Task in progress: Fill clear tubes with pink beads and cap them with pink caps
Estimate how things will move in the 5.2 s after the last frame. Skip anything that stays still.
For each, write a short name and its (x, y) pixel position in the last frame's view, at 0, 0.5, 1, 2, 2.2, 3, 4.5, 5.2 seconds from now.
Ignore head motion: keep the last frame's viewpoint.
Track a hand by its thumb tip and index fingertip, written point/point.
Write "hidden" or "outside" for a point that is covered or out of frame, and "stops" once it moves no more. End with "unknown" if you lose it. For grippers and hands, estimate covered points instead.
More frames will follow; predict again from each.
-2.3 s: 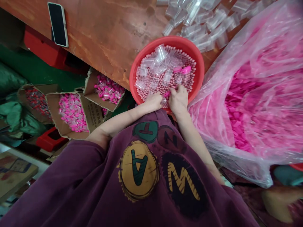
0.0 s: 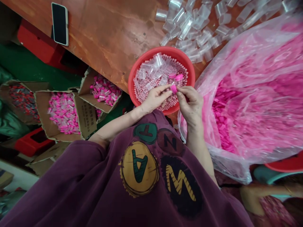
clear tube with pink beads: (169, 92) (169, 95) (170, 101) (180, 85) stops
pink cap: (174, 89) (172, 92) (171, 92) (182, 77) stops
clear tube with pink beads: hidden hidden hidden hidden (153, 97) (174, 98) (166, 97) (174, 99)
left hand: (175, 90)/(176, 87) (173, 92)/(171, 91) (177, 93)/(174, 95) (146, 92)/(150, 90) (149, 99)/(153, 95) (158, 100)/(162, 99) (173, 92)/(169, 95) (186, 89)/(179, 98)
right hand: (175, 91)/(172, 92) (176, 93)/(175, 85) (157, 102)/(168, 88) (155, 91)/(151, 84) (153, 99)/(152, 94) (171, 100)/(173, 92) (182, 99)/(178, 96) (213, 102)/(210, 101)

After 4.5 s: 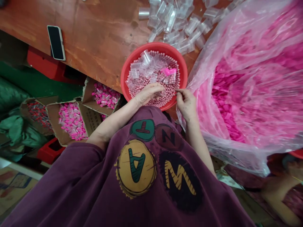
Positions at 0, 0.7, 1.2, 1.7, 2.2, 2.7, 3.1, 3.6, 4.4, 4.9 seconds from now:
clear tube with pink beads: (160, 93) (172, 94) (180, 94) (162, 93) (156, 88) (155, 90) (157, 91) (156, 97) (162, 85) (162, 85)
pink cap: hidden hidden (212, 91) (168, 89) (159, 83) (156, 85) (159, 88) (158, 90) (165, 87) (165, 87)
left hand: (165, 87)/(162, 90) (177, 81)/(172, 92) (175, 98)/(182, 91) (162, 88)/(165, 88) (159, 86)/(160, 86) (160, 85)/(159, 86) (162, 89)/(160, 89) (162, 90)/(159, 92) (146, 93)/(149, 93) (153, 94)/(152, 89)
right hand: (177, 92)/(173, 90) (213, 91)/(211, 90) (208, 92)/(210, 89) (172, 87)/(169, 83) (159, 86)/(160, 80) (158, 88)/(156, 84) (163, 89)/(168, 82) (148, 97)/(156, 89) (156, 96)/(158, 89) (148, 92)/(148, 95)

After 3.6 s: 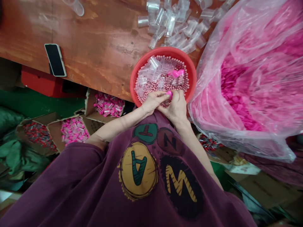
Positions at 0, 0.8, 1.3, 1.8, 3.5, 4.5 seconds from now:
clear tube with pink beads: (168, 101) (172, 88) (172, 88) (172, 88) (172, 88) hidden
pink cap: (169, 94) (176, 90) stops
clear tube with pink beads: hidden hidden (159, 96) (163, 94) (156, 98) (165, 100)
left hand: (174, 94)/(170, 96) (152, 97)/(156, 97) (161, 97)/(159, 93) (162, 96)/(162, 95) (157, 102)/(160, 95) (171, 91)/(172, 98)
right hand: (157, 102)/(165, 92) (162, 99)/(163, 92) (156, 96)/(155, 99) (165, 93)/(165, 93) (219, 98)/(223, 97) (208, 86)/(206, 91)

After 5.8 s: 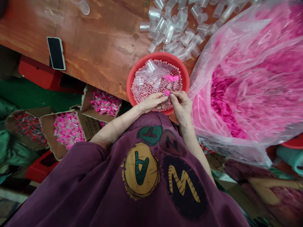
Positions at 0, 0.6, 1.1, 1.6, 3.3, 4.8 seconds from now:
clear tube with pink beads: (164, 98) (166, 100) (168, 105) (160, 109) (160, 98) hidden
pink cap: (167, 93) (170, 96) (170, 99) (162, 104) (163, 92) (163, 92)
clear tube with pink beads: hidden hidden hidden hidden (151, 99) (164, 98)
left hand: (175, 94)/(167, 101) (176, 97)/(170, 101) (178, 99)/(171, 105) (173, 105)/(165, 109) (150, 103)/(153, 99) (170, 96)/(168, 99)
right hand: (169, 93)/(167, 93) (173, 103)/(172, 92) (161, 108)/(169, 95) (156, 113)/(160, 107) unknown

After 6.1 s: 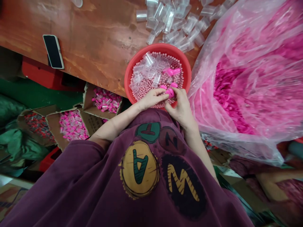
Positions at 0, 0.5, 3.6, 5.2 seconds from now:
clear tube with pink beads: (169, 99) (162, 100) hidden hidden
pink cap: (170, 93) (164, 94) hidden hidden
left hand: (174, 95)/(168, 98) (169, 94)/(165, 99) (159, 94)/(163, 93) (151, 90)/(156, 81)
right hand: (162, 100)/(167, 88) (155, 103)/(160, 94) (135, 52)/(137, 52) (151, 89)/(154, 93)

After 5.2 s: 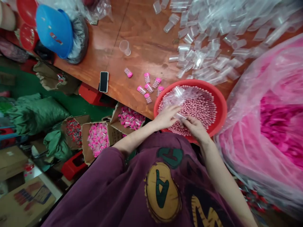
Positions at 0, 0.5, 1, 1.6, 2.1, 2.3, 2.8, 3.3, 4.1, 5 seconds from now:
clear tube with pink beads: (181, 117) (179, 119) (188, 117) (194, 119) (197, 123) (193, 124) (197, 118) (199, 121) (199, 121) (198, 127)
left hand: (176, 117)/(182, 109) (173, 111)/(177, 110) (186, 119)/(190, 121) (200, 123)/(199, 116) (205, 114)/(208, 117) (202, 117)/(205, 120) (211, 122)/(201, 117) (216, 128)/(207, 122) (208, 123)/(206, 122) (212, 125)/(203, 126)
right hand: (178, 117)/(181, 121) (179, 123)/(179, 125) (221, 135)/(216, 132) (253, 130)/(255, 130) (260, 136)/(257, 131) (247, 128)/(255, 120) (208, 119)/(200, 116) (207, 122)/(205, 117) (207, 120)/(204, 118) (204, 128)/(198, 122)

